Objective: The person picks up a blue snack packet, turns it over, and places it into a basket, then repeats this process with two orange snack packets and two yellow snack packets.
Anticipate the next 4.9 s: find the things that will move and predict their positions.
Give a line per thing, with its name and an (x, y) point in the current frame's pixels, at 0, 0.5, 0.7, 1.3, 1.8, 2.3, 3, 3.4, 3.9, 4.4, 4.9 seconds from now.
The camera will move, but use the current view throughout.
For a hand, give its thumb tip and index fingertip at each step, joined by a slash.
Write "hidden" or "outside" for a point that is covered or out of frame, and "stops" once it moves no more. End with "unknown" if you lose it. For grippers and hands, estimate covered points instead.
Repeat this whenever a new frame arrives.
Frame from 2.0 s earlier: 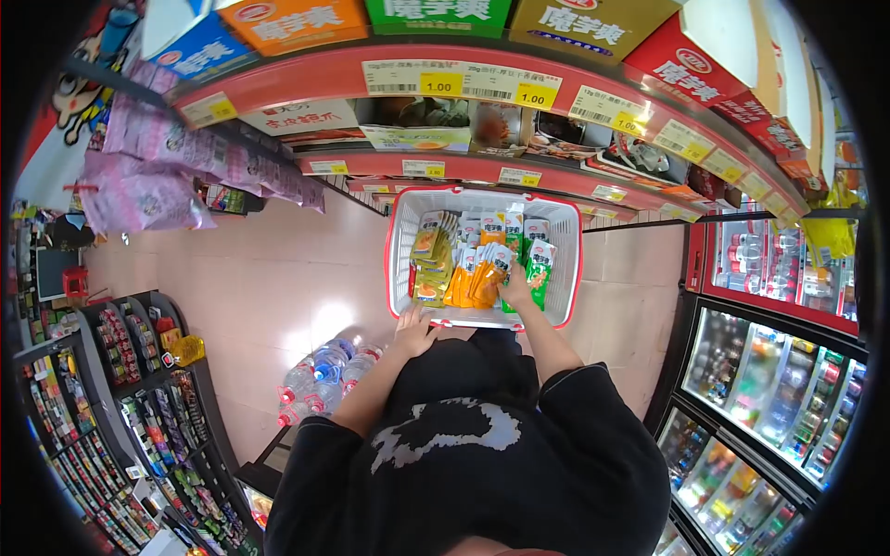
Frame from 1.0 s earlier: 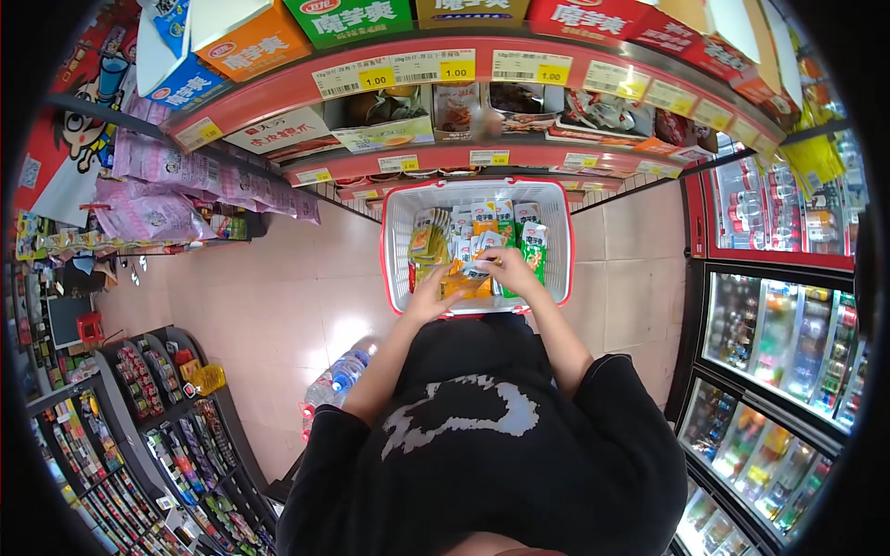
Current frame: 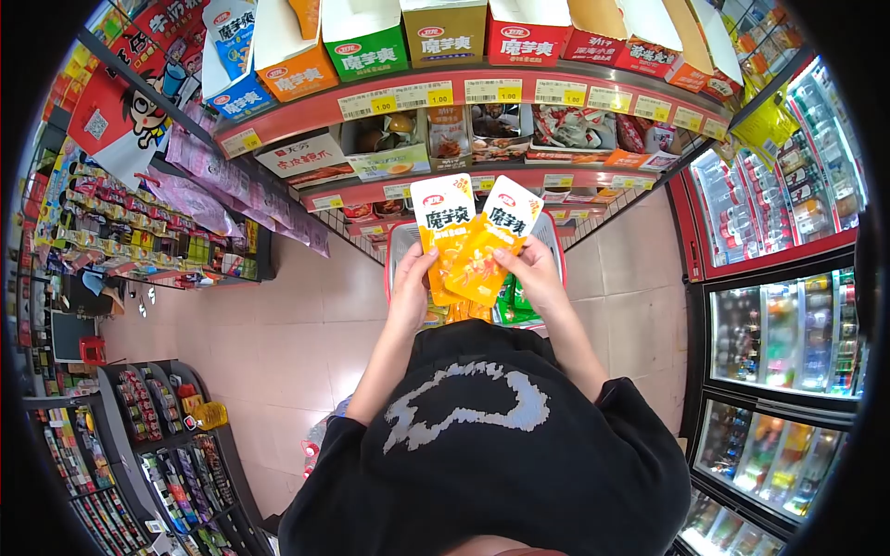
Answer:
orange snack packet: (494, 243) (517, 240) (518, 243) (541, 230) (543, 228) (542, 231) (539, 243) (558, 258) (559, 265) (554, 262) (483, 221)
orange snack packet: (446, 238) (445, 242) (449, 243) (464, 228) (477, 215) (471, 218) (448, 250) (449, 255) (457, 257) (456, 254) (444, 222)
right hand: (497, 254)/(496, 237) (525, 250)/(519, 222) (528, 253)/(522, 224) (553, 240)/(545, 211) (555, 238)/(549, 209) (553, 244)/(550, 209) (550, 253)/(546, 223) (574, 233)/(523, 229) (605, 231)/(514, 231) (594, 226)/(512, 229) (491, 219)/(498, 195)

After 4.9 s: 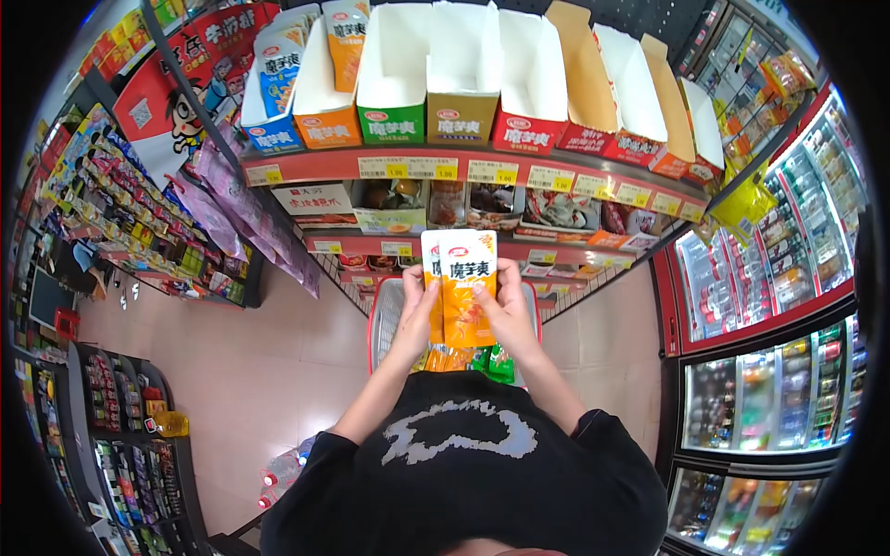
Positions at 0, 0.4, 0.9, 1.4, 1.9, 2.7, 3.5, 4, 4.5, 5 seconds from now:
orange snack packet: (469, 286) (431, 249) outside (329, 21) (344, 61) stops
orange snack packet: (434, 284) (415, 251) (318, 2) (329, 22) hidden hidden hidden hidden hidden hidden
orange snack packet: hidden hidden hidden hidden hidden (454, 348) (456, 355) (441, 332) (469, 313) (492, 295)
orange snack packet: hidden hidden hidden hidden hidden hidden hidden (433, 333) (443, 308) (452, 291)
left hand: (440, 284)/(425, 267) (425, 278)/(403, 229) (364, 135)/(331, 96) (372, 149)/(328, 100) (376, 152)/(331, 101) (415, 389)/(399, 375) (417, 396)/(401, 379) (434, 359)/(422, 335) (467, 325)/(463, 308) (447, 288)/(458, 283)
right hand: (476, 286)/(484, 265) (441, 245)/(443, 212) outside outside (361, 12)/outside (467, 373)/(461, 360) (465, 343)/(463, 331) (449, 330)/(452, 324) (474, 308)/(485, 281) (498, 302)/(499, 282)

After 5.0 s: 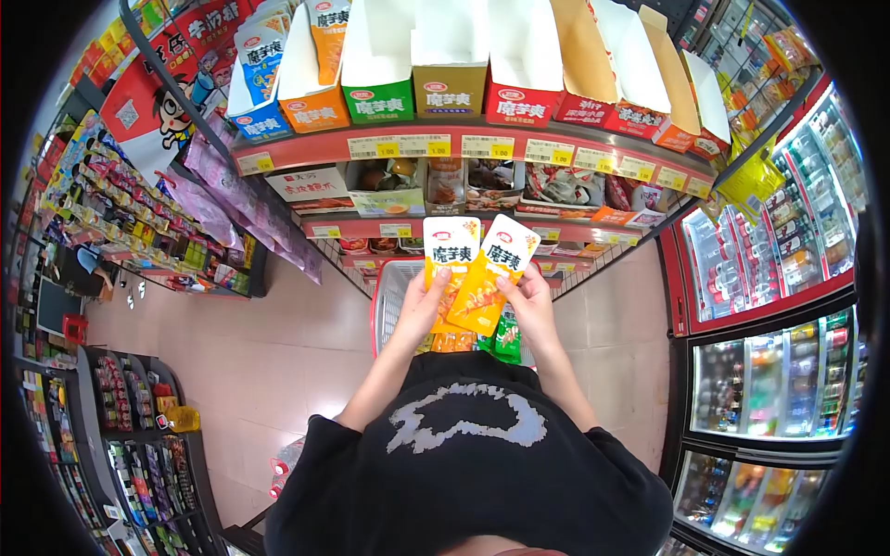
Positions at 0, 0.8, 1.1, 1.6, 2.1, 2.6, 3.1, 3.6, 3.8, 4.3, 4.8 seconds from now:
orange snack packet: (492, 275) (507, 274) (526, 299) (525, 304) (514, 295) (451, 280) (380, 164) (318, 24) (326, 36) (327, 49) (327, 49)
orange snack packet: (451, 271) (450, 269) (424, 281) (425, 289) (443, 295) (440, 281) (359, 168) (308, 25) (317, 34) hidden hidden
left hand: (445, 269)/(456, 263) (452, 274)/(447, 249) (415, 262)/(465, 258) (411, 267)/(467, 268) (429, 272)/(459, 260) (454, 289)/(435, 253) (311, 195)/(323, 141) (347, 138)/(306, 95) (356, 139)/(306, 93) (365, 138)/(308, 92) (416, 335)/(399, 310)
right hand: (498, 282)/(499, 261) (518, 274)/(512, 259) (535, 274)/(509, 298) (541, 277)/(508, 304) (519, 277)/(503, 281) (466, 270)/(474, 255) (399, 136)/(392, 113) outside (337, 7)/outside outside (457, 296)/(452, 284)

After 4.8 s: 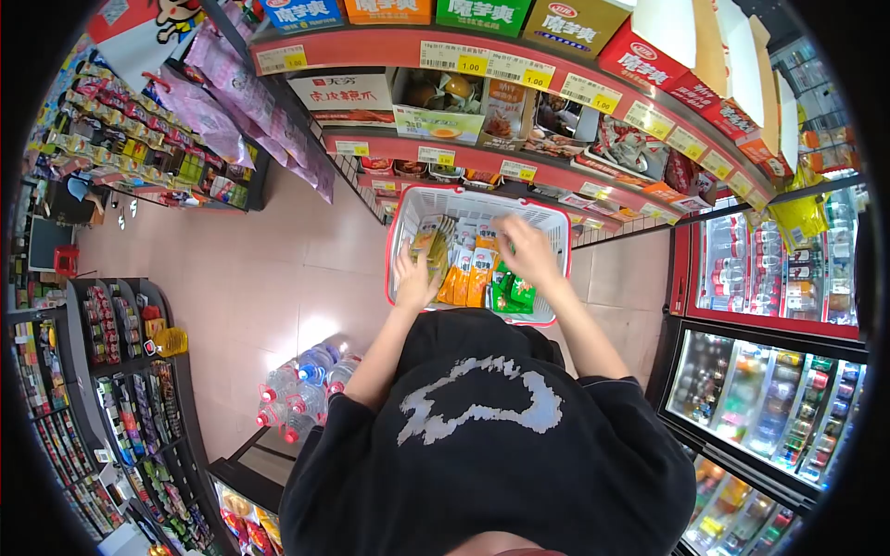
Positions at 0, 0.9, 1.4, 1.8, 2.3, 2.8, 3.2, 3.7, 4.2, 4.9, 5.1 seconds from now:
orange snack packet: (480, 277) (480, 277) (478, 274) (479, 274) (478, 278) (537, 264) (550, 250) (632, 241) (593, 270) (574, 261) (539, 245)
orange snack packet: hidden hidden hidden (469, 277) (466, 275) (509, 248) (511, 232) (439, 200) (486, 227) (494, 236) (494, 224)
left hand: (438, 273)/(423, 243) (434, 313)/(422, 296) (434, 313)/(422, 295) (434, 314)/(422, 296) (442, 293)/(428, 283) (508, 248)/(509, 246) (506, 234)/(505, 231) (429, 198)/(449, 182) (453, 201)/(536, 231) (484, 221)/(513, 227) (496, 219)/(502, 211)
right hand: (501, 242)/(498, 229) (481, 277)/(480, 250) (482, 289)/(487, 255) (486, 268)/(486, 259) (484, 280)/(487, 279) (558, 229)/(560, 213) (543, 250)/(544, 229) (627, 240)/(634, 222) (623, 243)/(552, 227) (585, 248)/(554, 217) (557, 236)/(555, 207)

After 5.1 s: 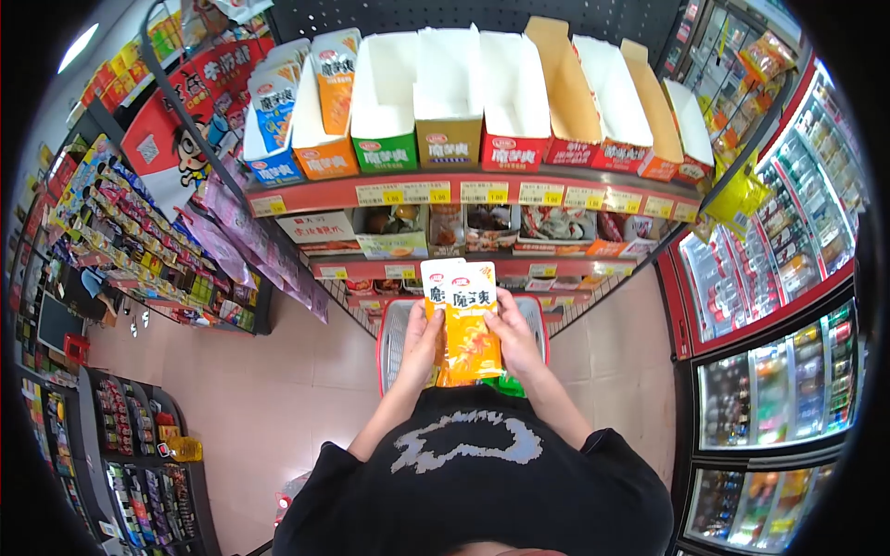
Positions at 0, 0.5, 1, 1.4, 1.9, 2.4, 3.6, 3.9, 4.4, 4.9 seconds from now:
orange snack packet: (471, 322) (413, 287) (315, 39) (327, 87) stops
orange snack packet: (437, 314) (399, 289) (302, 41) (317, 88) hidden hidden hidden hidden hidden hidden
orange snack packet: hidden hidden hidden hidden hidden hidden (462, 376) (462, 376) (472, 346) (474, 314)
orange snack packet: hidden hidden hidden hidden hidden hidden (459, 377) (457, 377) (463, 344) (437, 314)
left hand: (436, 310)/(442, 304) (414, 313)/(395, 279) (326, 176)/(290, 138) (354, 180)/(311, 137) (361, 180)/(310, 134) (423, 381)/(407, 356) unknown
right hand: (485, 312)/(482, 290) (427, 274)/(438, 231) (338, 20)/(345, 8) (335, 54)/(344, 41) (332, 77)/(346, 24) (468, 360)/(465, 348) (463, 363)/(459, 361) (463, 374)/(463, 372) (492, 317)/(497, 300) (478, 314)/(475, 304)

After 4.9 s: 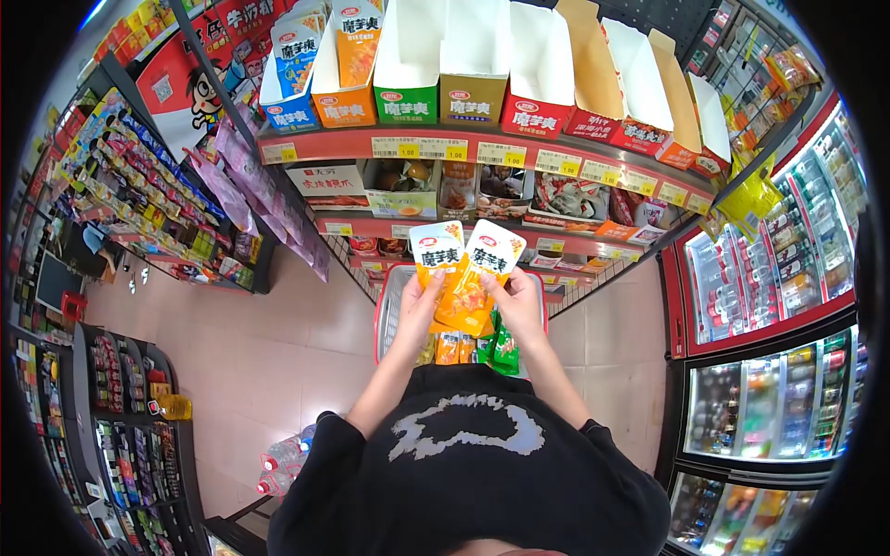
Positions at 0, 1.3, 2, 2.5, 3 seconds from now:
orange snack packet: (480, 277) (486, 295) (488, 294) stops
left hand: (441, 271)/(446, 264) (452, 268)/(459, 266) (453, 268)/(458, 267) (457, 271)/(459, 262) (462, 276)/(463, 267)

